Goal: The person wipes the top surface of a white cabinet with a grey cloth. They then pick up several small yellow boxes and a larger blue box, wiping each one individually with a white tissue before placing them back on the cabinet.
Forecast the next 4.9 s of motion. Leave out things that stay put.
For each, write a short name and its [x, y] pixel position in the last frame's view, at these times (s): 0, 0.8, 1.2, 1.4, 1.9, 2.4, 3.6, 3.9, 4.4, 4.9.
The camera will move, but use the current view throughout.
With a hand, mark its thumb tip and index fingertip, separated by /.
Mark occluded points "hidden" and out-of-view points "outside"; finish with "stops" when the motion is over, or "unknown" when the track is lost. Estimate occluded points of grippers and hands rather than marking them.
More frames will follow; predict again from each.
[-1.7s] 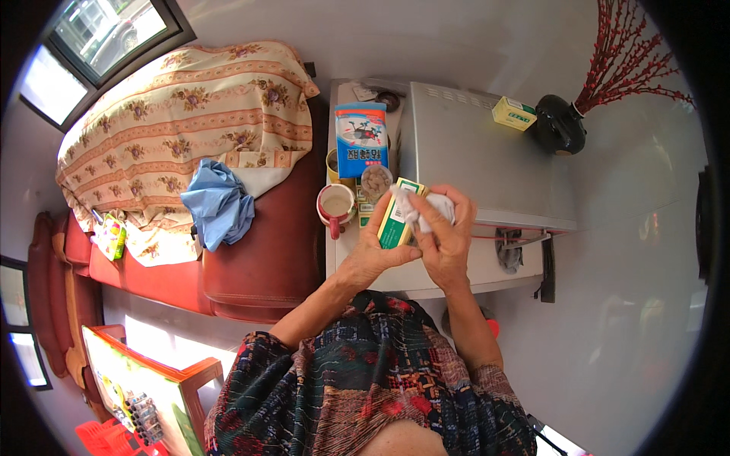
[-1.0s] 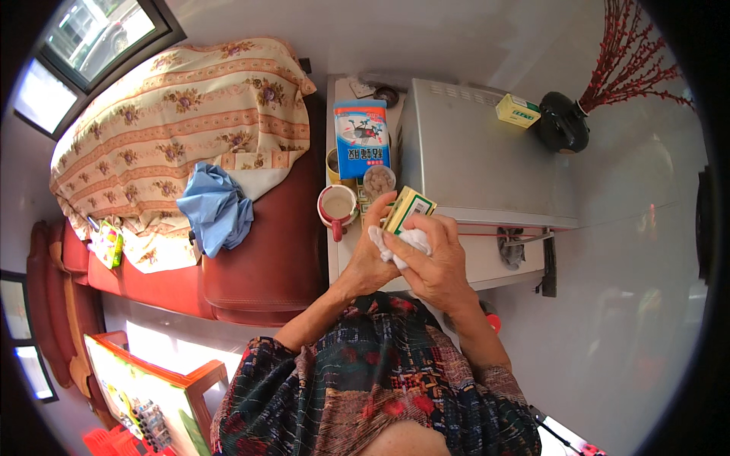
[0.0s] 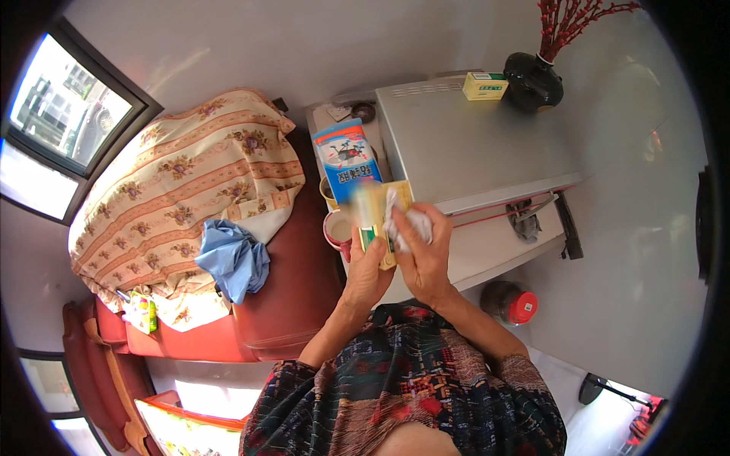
white tissue: [408, 226] [394, 209] [406, 235] [424, 212] [401, 232] [392, 236] [388, 248] [394, 235] [390, 213] [390, 212]
small yellow and green box: [383, 219] [367, 224] [374, 217] [384, 217] [364, 208] [372, 237] [370, 268] [375, 235] [369, 249] [376, 264]
left hand: [377, 237]/[372, 204] [350, 231]/[356, 207] [360, 224]/[353, 202] [377, 224]/[372, 194] [328, 210]/[344, 194] [320, 213]/[356, 201] [337, 228]/[345, 219] [371, 258]/[342, 216] [391, 281]/[363, 221] [379, 299]/[370, 240]
right hand: [402, 244]/[398, 213] [397, 205]/[380, 201] [400, 235]/[392, 224] [416, 209]/[405, 195] [392, 231]/[394, 204] [387, 240]/[374, 192] [380, 239]/[369, 224] [377, 236]/[386, 197] [384, 210]/[383, 200] [385, 214]/[376, 203]

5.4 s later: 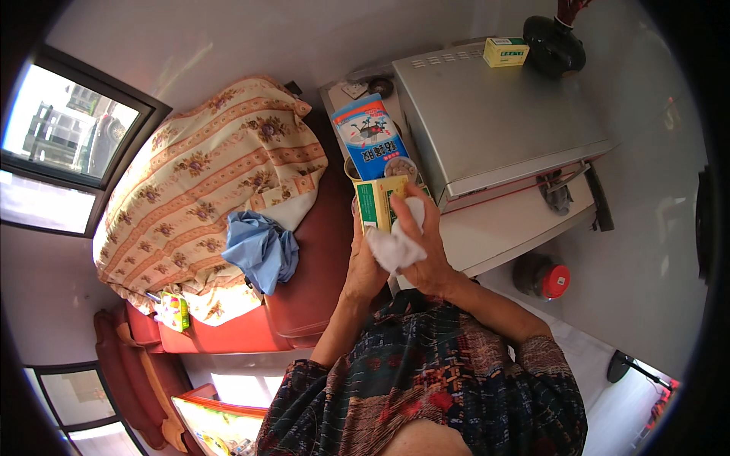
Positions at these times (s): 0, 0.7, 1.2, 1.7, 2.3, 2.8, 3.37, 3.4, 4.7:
white tissue: [398, 242] [409, 227] [417, 239] [438, 234] [439, 213] [414, 230] [450, 218] [450, 218] [540, 146]
small yellow and green box: [382, 209] [386, 209] [405, 208] [404, 236] [402, 225] [392, 208] [416, 199] [418, 196] [521, 72]
left hand: [387, 229]/[375, 198] [357, 222]/[382, 197] [377, 226]/[374, 197] [404, 240]/[393, 218] [398, 221]/[393, 202] [366, 213]/[387, 199] [397, 213]/[386, 191] [406, 214]/[390, 190] [510, 87]/[495, 66]
right hand: [387, 245]/[396, 196] [394, 238]/[404, 186] [409, 253]/[424, 191] [428, 242]/[427, 212] [413, 233]/[422, 192] [406, 251]/[403, 217] [439, 205]/[425, 194] [441, 205]/[426, 194] [536, 150]/[544, 125]

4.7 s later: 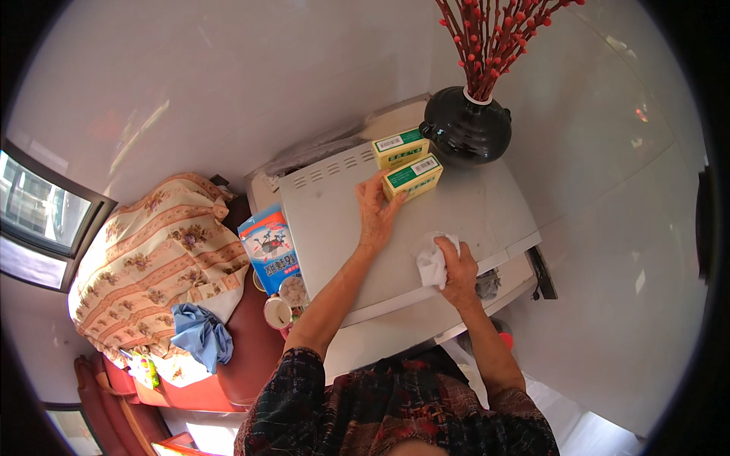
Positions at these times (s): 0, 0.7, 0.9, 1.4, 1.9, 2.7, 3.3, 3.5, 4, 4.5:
white tissue: [435, 262] [432, 264] [435, 265] [430, 255] [430, 249] [429, 249] [428, 248] [431, 247] [419, 251] [283, 363]
small yellow and green box: hidden hidden hidden [318, 317] [318, 317] [319, 317] [324, 323] [330, 335] [273, 363] [271, 373]
left hand: [404, 194]/[387, 171] [398, 183]/[378, 164] [387, 196]/[366, 177] [262, 298]/[253, 294] [331, 329]/[321, 312] [327, 329]/[319, 311] [328, 327]/[325, 321] [339, 343]/[330, 336] [284, 362]/[283, 344] [268, 350]/[287, 332]
right hand: [433, 265]/[440, 239] [431, 266]/[440, 242] [431, 264]/[439, 240] [429, 271]/[428, 240] [433, 264]/[428, 238] [429, 264]/[428, 237] [433, 263]/[427, 236] [432, 260]/[436, 230] [419, 261]/[418, 237] [289, 365]/[270, 348]

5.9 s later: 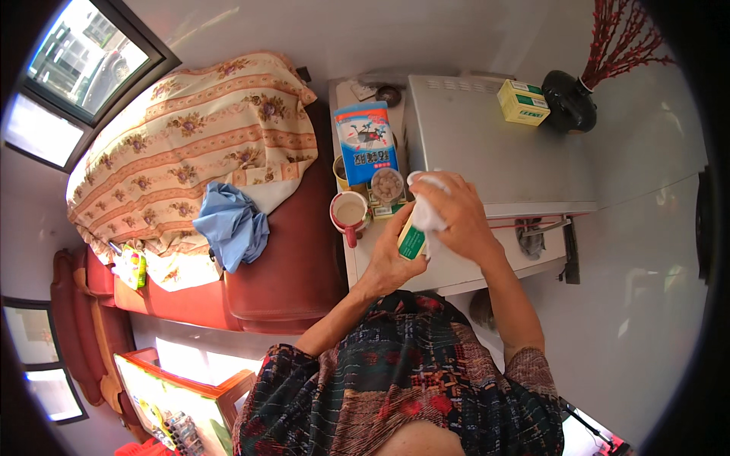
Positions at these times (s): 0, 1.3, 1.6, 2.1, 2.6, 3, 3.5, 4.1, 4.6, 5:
white tissue: [427, 205] [420, 215] [442, 205] [448, 206] [418, 239] [442, 222] [443, 231] [417, 246] [406, 251] [424, 208]
small yellow and green box: [414, 236] [400, 215] [405, 212] [415, 212] [394, 196] [405, 212] [390, 218] [399, 262] [388, 249] [407, 262]
left hand: [426, 258]/[414, 205] [413, 233]/[400, 190] [391, 222]/[402, 193] [393, 220]/[398, 200] [374, 207]/[371, 188] [382, 215]/[395, 194] [359, 200]/[375, 191] [383, 217]/[395, 206] [368, 211]/[379, 208] [384, 239]/[400, 219]
right hand: [432, 220]/[416, 193] [418, 223]/[420, 186] [434, 208]/[442, 176] [446, 196]/[441, 178] [421, 228]/[417, 193] [447, 210]/[426, 177] [439, 230]/[426, 201] [401, 258]/[414, 203] [386, 279]/[403, 203] [403, 234]/[404, 212]

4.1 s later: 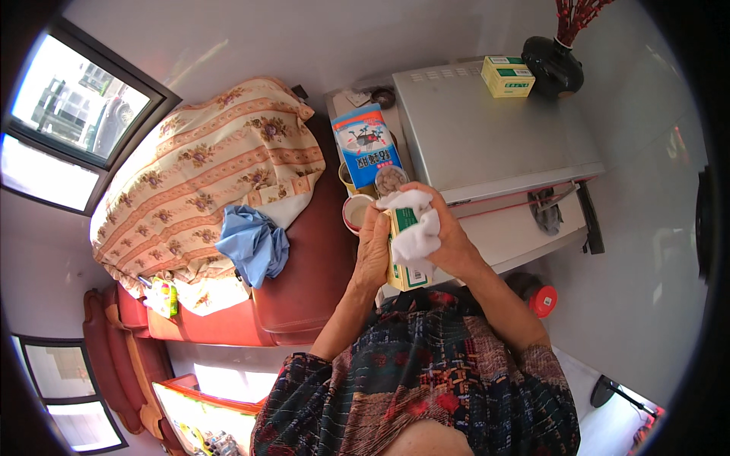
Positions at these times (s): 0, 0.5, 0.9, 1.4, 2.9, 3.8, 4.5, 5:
white tissue: [416, 231] [406, 237] [424, 197] [422, 195] [426, 252] [419, 250] [413, 226] [426, 245]
small yellow and green box: [405, 251] [393, 240] [411, 249] [413, 244] [421, 265] [389, 235] [382, 230] [392, 230]
left hand: [381, 209]/[393, 198] [367, 206]/[379, 202] [383, 228]/[400, 209] [395, 221]/[415, 214] [439, 286]/[405, 207] [387, 225]/[381, 199] [367, 217]/[384, 203] [371, 209]/[401, 200]
right hand: [403, 245]/[407, 191] [390, 267]/[396, 192] [408, 225]/[407, 203] [415, 208]/[424, 174] [420, 264]/[419, 239] [415, 261]/[406, 225] [402, 252]/[405, 209] [409, 269]/[415, 223]

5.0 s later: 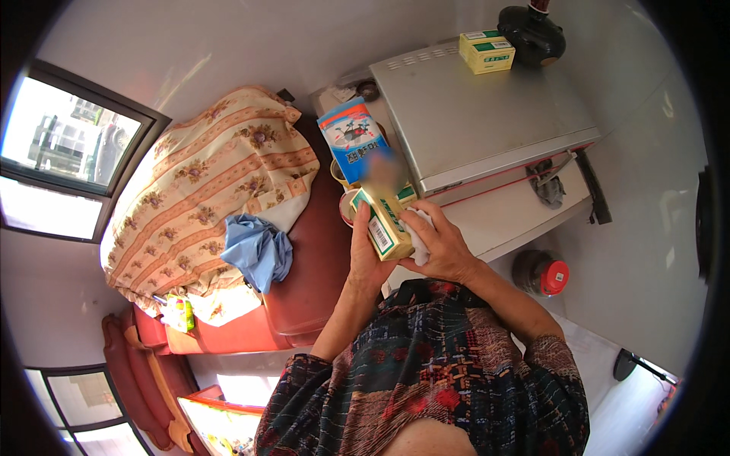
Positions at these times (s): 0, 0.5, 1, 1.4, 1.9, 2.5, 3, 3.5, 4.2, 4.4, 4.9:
white tissue: [419, 234] [455, 190] [400, 219] [428, 178] [405, 214] [424, 178] [402, 176] [416, 190] [501, 139] [516, 143] [531, 121]
small yellow and green box: [382, 222] [391, 208] [382, 186] [379, 190] [382, 187] [394, 191] [399, 206] [396, 188] [460, 147] [476, 130] [510, 90]
left hand: [357, 204]/[388, 191] [388, 222]/[384, 196] [367, 198]/[379, 183] [361, 201]/[375, 182] [384, 208]/[369, 187] [411, 219]/[384, 191] [406, 219]/[389, 195] [411, 214]/[393, 183] [451, 162]/[440, 140] [469, 142]/[456, 123] [505, 100]/[487, 80]
right hand: [405, 260]/[403, 213] [433, 214]/[437, 170] [400, 241]/[386, 218] [422, 188]/[429, 158] [422, 229]/[408, 193] [421, 202]/[410, 171] [413, 194]/[394, 168] [416, 210]/[405, 180] [502, 133]/[491, 118] [513, 138]/[506, 128] [536, 110]/[529, 100]

